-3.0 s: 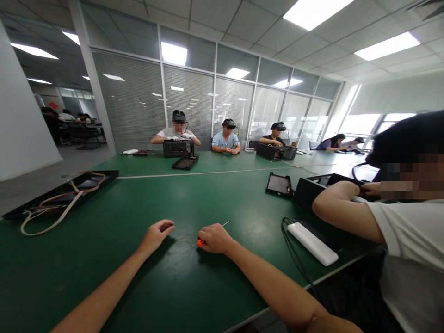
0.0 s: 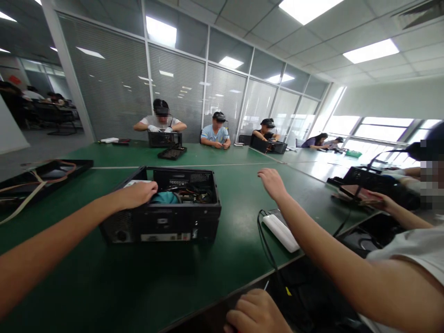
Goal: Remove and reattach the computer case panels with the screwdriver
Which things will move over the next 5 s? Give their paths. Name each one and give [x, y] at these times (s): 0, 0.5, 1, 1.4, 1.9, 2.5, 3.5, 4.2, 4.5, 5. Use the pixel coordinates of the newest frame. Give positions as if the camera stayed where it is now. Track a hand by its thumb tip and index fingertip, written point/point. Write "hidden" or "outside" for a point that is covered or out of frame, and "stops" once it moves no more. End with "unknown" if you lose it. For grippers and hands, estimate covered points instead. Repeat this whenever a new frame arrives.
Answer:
orange-handled screwdriver: [262, 294] [199, 191] [194, 210] [128, 314] [188, 254] [193, 194] [173, 191] [174, 189] [170, 190] [170, 189]
open black computer case with round fan: [165, 205] [97, 236] [78, 229] [67, 226] [55, 226] stops
smooth black case panel: hidden [179, 182] [189, 195] [169, 259] [144, 288] [137, 280] stops
left hand: [157, 193]/[155, 196] [48, 240]/[48, 237] unknown
right hand: [232, 222]/[228, 228] [199, 194]/[200, 191] [194, 211]/[194, 209] [118, 331]/[140, 301] [184, 267]/[185, 255] [184, 197]/[186, 199] [165, 196]/[168, 195] [171, 193]/[170, 192] [166, 194]/[167, 192] [165, 193]/[165, 192]

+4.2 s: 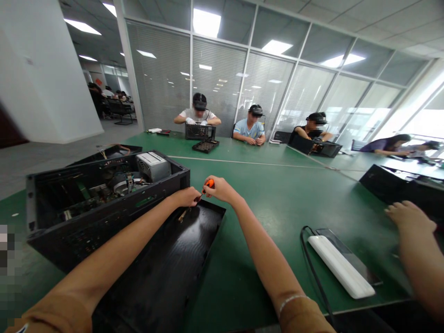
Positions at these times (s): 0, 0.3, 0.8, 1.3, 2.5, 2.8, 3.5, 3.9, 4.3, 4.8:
orange-handled screwdriver: [209, 185] [205, 185] [205, 184] [203, 186] [206, 186] [205, 185] [219, 254] [198, 264] [210, 243] [208, 206]
open black computer case with round fan: [110, 203] [110, 203] [110, 203] [110, 203] [110, 203] [110, 203] [110, 203] [124, 201] [178, 181] [200, 162]
smooth black case panel: [166, 268] [166, 268] [167, 267] [168, 266] [166, 266] [166, 266] [168, 273] [157, 273] [186, 234] [197, 197]
right hand: [206, 189]/[204, 188] [201, 189]/[201, 187] [200, 188]/[200, 187] [198, 190]/[199, 187] [199, 190]/[201, 183] [199, 189]/[201, 189] [212, 270]/[209, 253] [187, 280]/[198, 262] [199, 249]/[211, 243] [200, 207]/[210, 205]

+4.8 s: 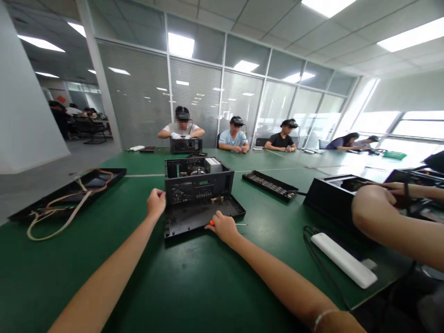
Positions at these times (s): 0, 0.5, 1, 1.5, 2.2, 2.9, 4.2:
orange-handled screwdriver: [214, 224] [209, 201] [217, 192] [217, 189] [217, 225] [211, 247] outside
open black computer case with round fan: [198, 179] [198, 168] [199, 165] [198, 161] [200, 165] stops
smooth black case panel: [201, 216] [198, 192] [202, 186] [201, 182] [213, 192] stops
open black computer case with mesh front: [334, 200] [334, 200] [334, 200] [334, 200] [334, 200] [334, 200] [274, 201]
left hand: [163, 194]/[162, 195] [167, 216]/[165, 219] [169, 216]/[167, 218] [170, 216]/[168, 218] [175, 223]/[172, 221] [186, 243]/[184, 240] [286, 194]/[286, 197]
right hand: [206, 227]/[215, 223] [196, 198]/[203, 197] [202, 190]/[210, 188] [202, 189]/[209, 186] [209, 230]/[212, 223] [212, 252]/[209, 245] outside

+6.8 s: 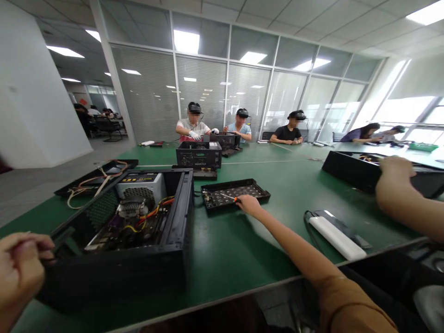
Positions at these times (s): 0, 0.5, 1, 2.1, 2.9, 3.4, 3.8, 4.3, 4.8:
orange-handled screwdriver: [237, 200] [237, 236] [192, 273] [226, 175] [215, 180] [215, 177] [217, 177] [215, 178] [218, 178]
perforated black case panel: [234, 194] [232, 254] [216, 240] [211, 250] stops
right hand: [238, 204]/[237, 203] [235, 255]/[239, 250] [191, 282]/[199, 276] [225, 178]/[226, 173] [210, 179]/[212, 177] [212, 179]/[213, 178] [212, 178]/[216, 177] [213, 182]/[212, 179] [214, 177]/[216, 177]

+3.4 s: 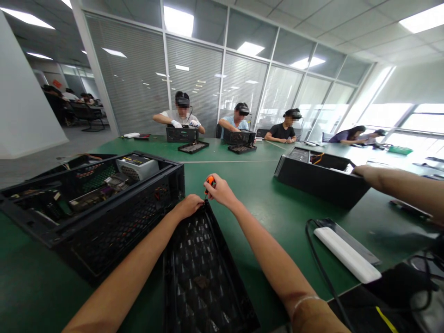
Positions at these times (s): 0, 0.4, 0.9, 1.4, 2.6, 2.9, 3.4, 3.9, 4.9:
left hand: [203, 205]/[204, 209] [203, 206]/[205, 208] [204, 206]/[203, 207] [203, 205]/[202, 206] [203, 206]/[204, 207] [202, 206]/[203, 208] [203, 205]/[207, 203] [203, 206]/[206, 208] [203, 203]/[207, 199]

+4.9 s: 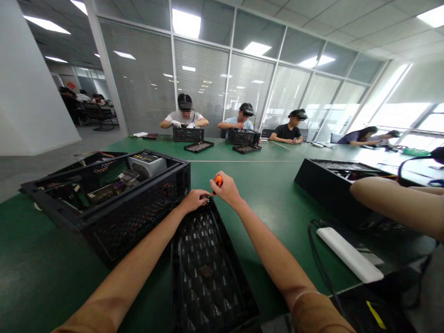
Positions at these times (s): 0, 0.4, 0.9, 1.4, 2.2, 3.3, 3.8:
orange-handled screwdriver: [217, 182] [244, 231] [227, 278] [194, 234] [182, 191] [197, 230] outside
open black computer case with mesh front: [114, 201] [114, 201] [130, 196] [169, 173] [173, 154] [174, 148] [174, 148]
perforated black case panel: [208, 266] [207, 268] [179, 278] [176, 220] [177, 178] [170, 170] [170, 170]
open black computer case with orange cables: [338, 191] [338, 191] [338, 191] [338, 191] [338, 191] [338, 191] [240, 179]
left hand: [208, 200]/[211, 197] [160, 230]/[167, 224] [53, 210]/[62, 209] [128, 173]/[129, 176] [151, 196]/[155, 200] [157, 191]/[160, 189] [247, 174]/[245, 179]
right hand: [212, 182]/[214, 182] [244, 241]/[233, 230] [219, 304]/[208, 269] [174, 250]/[189, 236] [167, 191]/[173, 186] [179, 232]/[180, 230] outside/[271, 331]

